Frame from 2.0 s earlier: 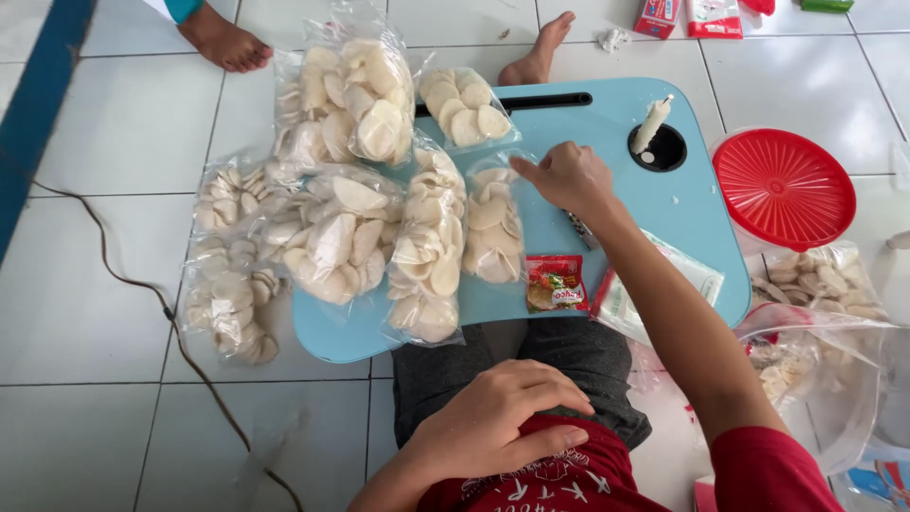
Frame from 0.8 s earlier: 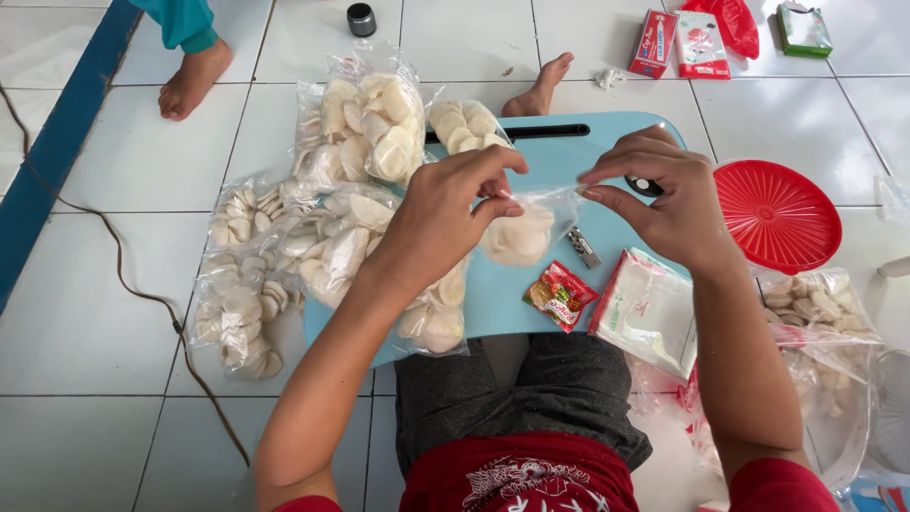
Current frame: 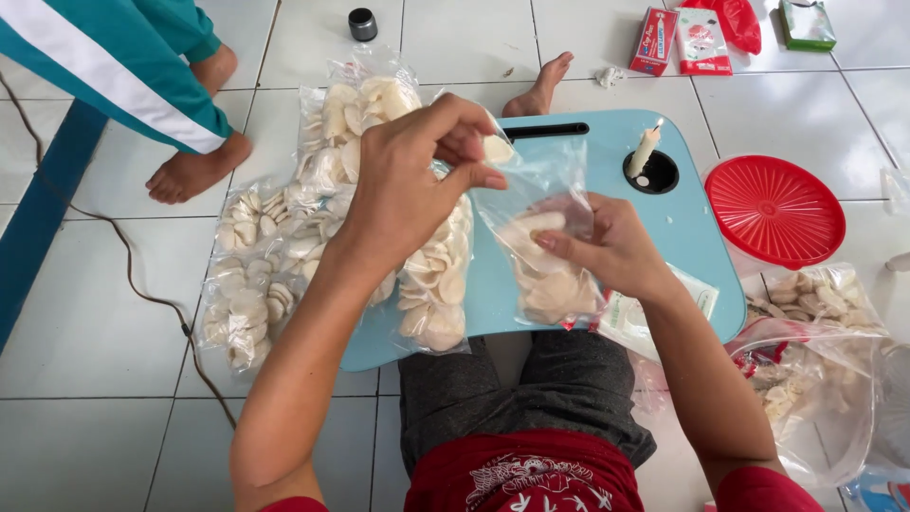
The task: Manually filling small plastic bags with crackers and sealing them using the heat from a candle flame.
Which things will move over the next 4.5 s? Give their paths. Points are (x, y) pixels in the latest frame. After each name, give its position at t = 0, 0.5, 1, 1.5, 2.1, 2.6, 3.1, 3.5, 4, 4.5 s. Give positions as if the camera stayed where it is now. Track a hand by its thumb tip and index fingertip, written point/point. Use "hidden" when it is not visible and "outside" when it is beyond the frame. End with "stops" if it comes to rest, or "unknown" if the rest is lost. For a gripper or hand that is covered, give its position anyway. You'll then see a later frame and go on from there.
small clear bag of crackers: (546, 253) (551, 291) (561, 301) (576, 308) (576, 321) (569, 314) (561, 313) (575, 308) (588, 307) (580, 305)
left hand: (506, 188)/(489, 136) (554, 175)/(543, 183) (564, 291)/(531, 245) (605, 356)/(575, 277) (600, 326)/(577, 288) (576, 319)/(562, 287) (565, 325)/(550, 300) (573, 314)/(559, 276) (563, 268)/(546, 255) (551, 256)/(564, 248)
right hand: (543, 245)/(536, 220) (549, 297)/(538, 272) (574, 295)/(570, 265) (643, 247)/(643, 253) (601, 312)/(593, 189) (605, 185)/(605, 174) (626, 277)/(635, 275) (647, 286)/(640, 290) (664, 280)/(680, 256) (640, 282)/(649, 256)

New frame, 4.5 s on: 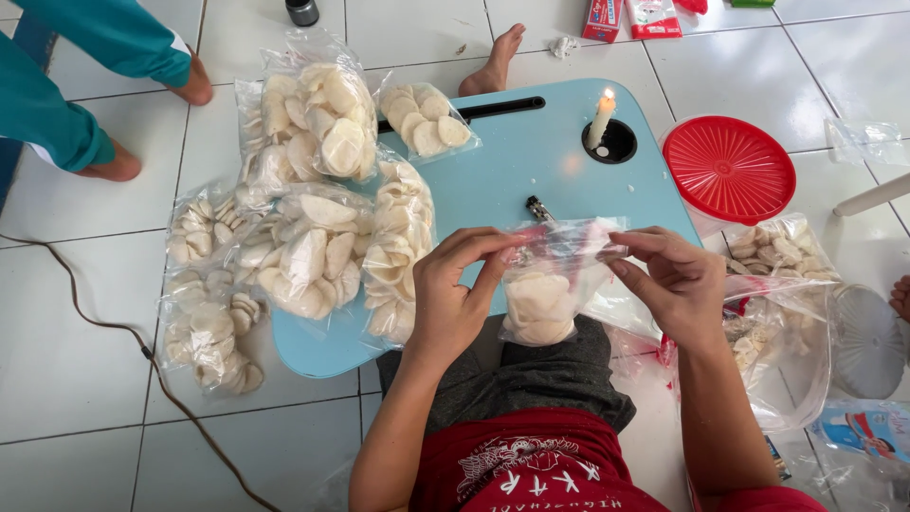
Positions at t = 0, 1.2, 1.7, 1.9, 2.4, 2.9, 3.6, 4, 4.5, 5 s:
small clear bag of crackers: (543, 294) (564, 296) (560, 290) (543, 295) (559, 297) (570, 300) (541, 299) (551, 300) (540, 304) (532, 306)
left hand: (508, 248)/(521, 239) (534, 254)/(515, 209) (540, 245)/(519, 237) (538, 246)/(517, 241) (542, 257)/(508, 248) (548, 261)/(545, 239) (532, 246)/(528, 235) (527, 252)/(535, 241) (526, 244)/(527, 247) (538, 246)/(535, 250)
right hand: (603, 265)/(609, 238) (622, 260)/(626, 251) (624, 247)/(656, 202) (609, 257)/(612, 251) (614, 249)/(617, 251) (631, 244)/(631, 246) (601, 270)/(639, 229) (609, 260)/(619, 233) (607, 257)/(608, 256) (603, 270)/(608, 227)

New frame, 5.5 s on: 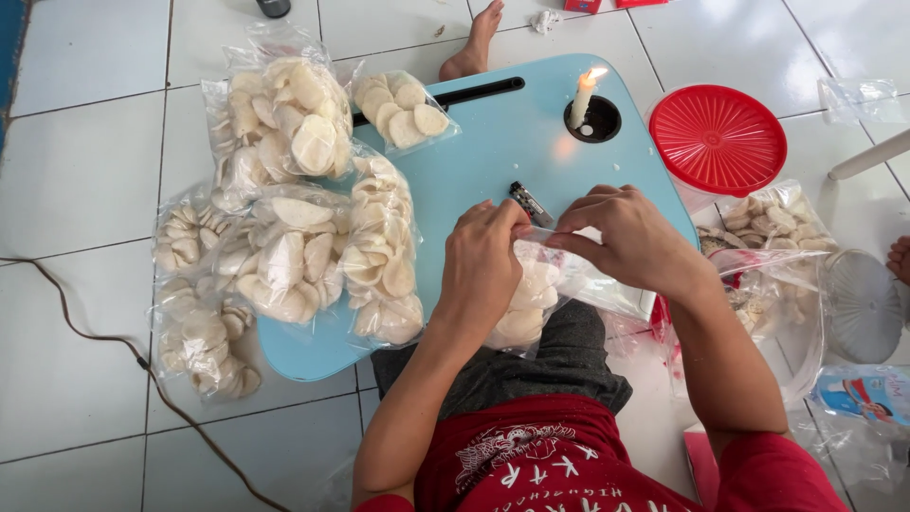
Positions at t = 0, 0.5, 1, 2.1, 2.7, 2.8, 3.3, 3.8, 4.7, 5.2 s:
small clear bag of crackers: (529, 294) (528, 256) (537, 235) (606, 175) (592, 177) (590, 177) (586, 165) (589, 149) (610, 146) (589, 145)
left hand: (520, 223)/(528, 232) (513, 166)/(507, 180) (597, 174)/(564, 95) (565, 111)/(563, 118) (536, 124)/(537, 127) (533, 126)/(532, 129) (529, 109)/(533, 117) (545, 88)/(547, 95) (589, 75)/(581, 82) (562, 75)/(557, 81)
right hand: (553, 239)/(561, 241) (605, 201)/(599, 203) (611, 170)/(602, 166) (629, 83)/(626, 79) (603, 95)/(612, 90) (601, 94)/(613, 91) (608, 84)/(632, 86) (628, 73)/(651, 81) (677, 91)/(694, 102) (646, 81)/(663, 92)

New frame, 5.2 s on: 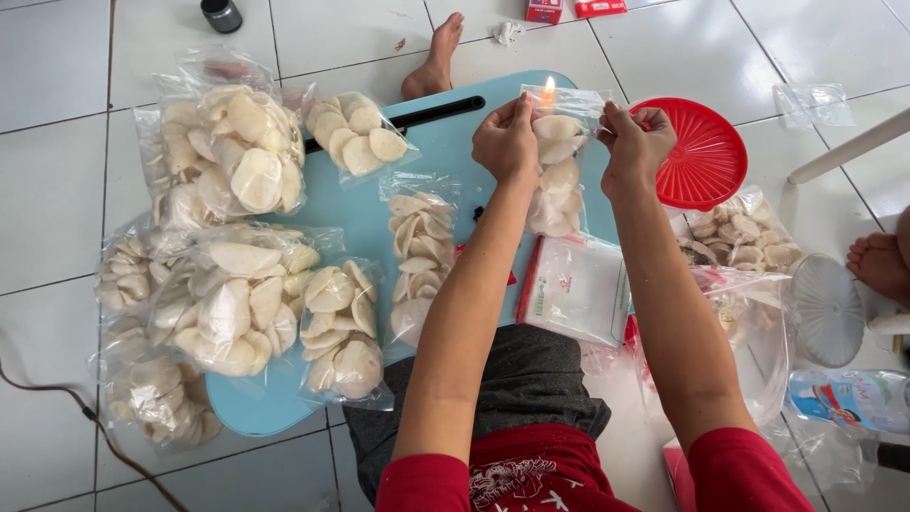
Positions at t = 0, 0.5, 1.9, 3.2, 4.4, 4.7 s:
small clear bag of crackers: (557, 168) (527, 172) (477, 511) (462, 372) (504, 287) (526, 228)
left hand: (526, 98)/(521, 103) (484, 105)/(482, 110) outside (428, 337)/(428, 338) (472, 218)/(468, 220) (477, 148)/(477, 151)
right hand: (612, 102)/(629, 113) (579, 105)/(597, 111) outside (506, 307)/(510, 312) (581, 226)/(574, 218) (578, 128)/(570, 128)

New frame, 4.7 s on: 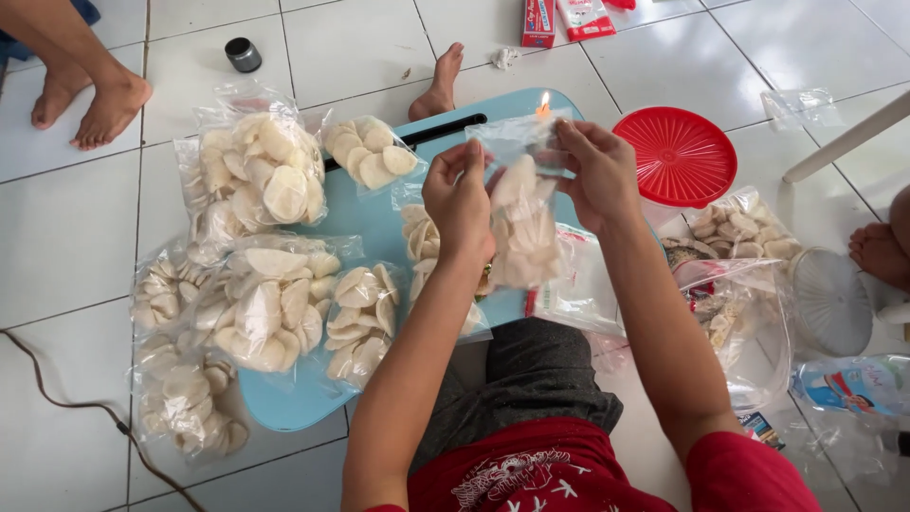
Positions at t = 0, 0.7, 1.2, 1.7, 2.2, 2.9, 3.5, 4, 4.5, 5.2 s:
small clear bag of crackers: (522, 216) (519, 187) (530, 189) (547, 225) (522, 298) (525, 348) (496, 369) (495, 375) (497, 371) (495, 360)
left hand: (473, 144)/(474, 148) (472, 121)/(470, 127) (494, 118)/(493, 125) (497, 190)/(481, 186) (469, 298)/(451, 296) (470, 347)/(456, 349) (465, 356)/(451, 357) (456, 366)/(446, 364) (467, 357)/(456, 355) (454, 338)/(445, 328)
right hand: (564, 124)/(557, 126) (553, 112)/(571, 119) (574, 112)/(596, 123) (615, 200)/(645, 149) (582, 306)/(590, 298) (599, 323)/(579, 315) (557, 360)/(550, 303) (539, 363)/(533, 339) (568, 324)/(564, 327) (543, 388)/(537, 296)

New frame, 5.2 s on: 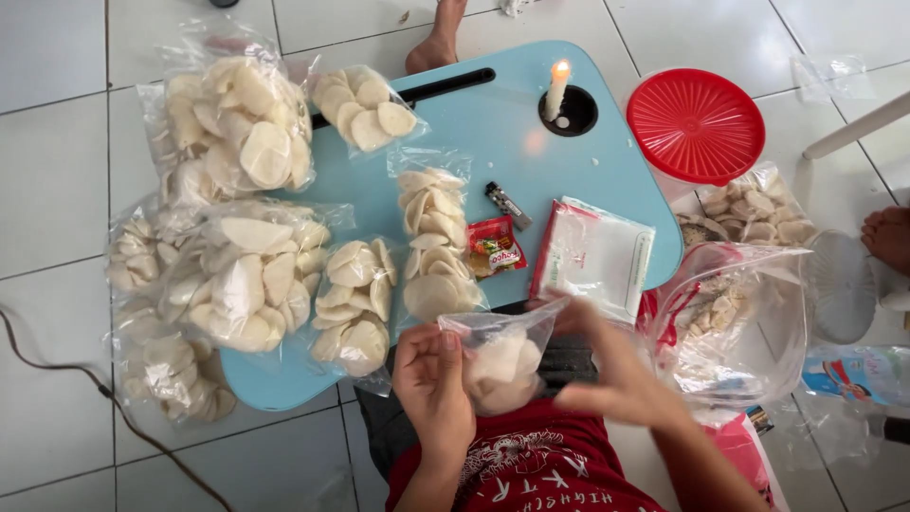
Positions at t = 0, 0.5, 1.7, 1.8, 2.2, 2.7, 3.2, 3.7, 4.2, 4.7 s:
small clear bag of crackers: (500, 366) (501, 377) (335, 486) outside (288, 498) (281, 499) (584, 236) (499, 215) (418, 230) (418, 230)
long clear bag of crackers: (437, 242) (437, 242) (437, 242) (437, 242) (437, 242) (437, 242) (437, 242) (365, 187) (455, 310) (482, 392)
left hand: (456, 341)/(446, 329) (434, 343)/(420, 332) outside/(317, 457) outside/(274, 490) (293, 504)/(278, 486) outside/(260, 486) (440, 226)/(372, 187) (420, 222)/(289, 163) (481, 331)/(391, 313) (438, 373)/(430, 380)
right hand: (555, 401)/(547, 293) (526, 424)/(515, 346) (535, 377)/(536, 393) (531, 377)/(518, 309) (495, 333)/(495, 267) (424, 452)/(397, 350) (585, 309)/(597, 249) (502, 262)/(526, 219) (503, 260)/(507, 264) (515, 342)/(496, 327)

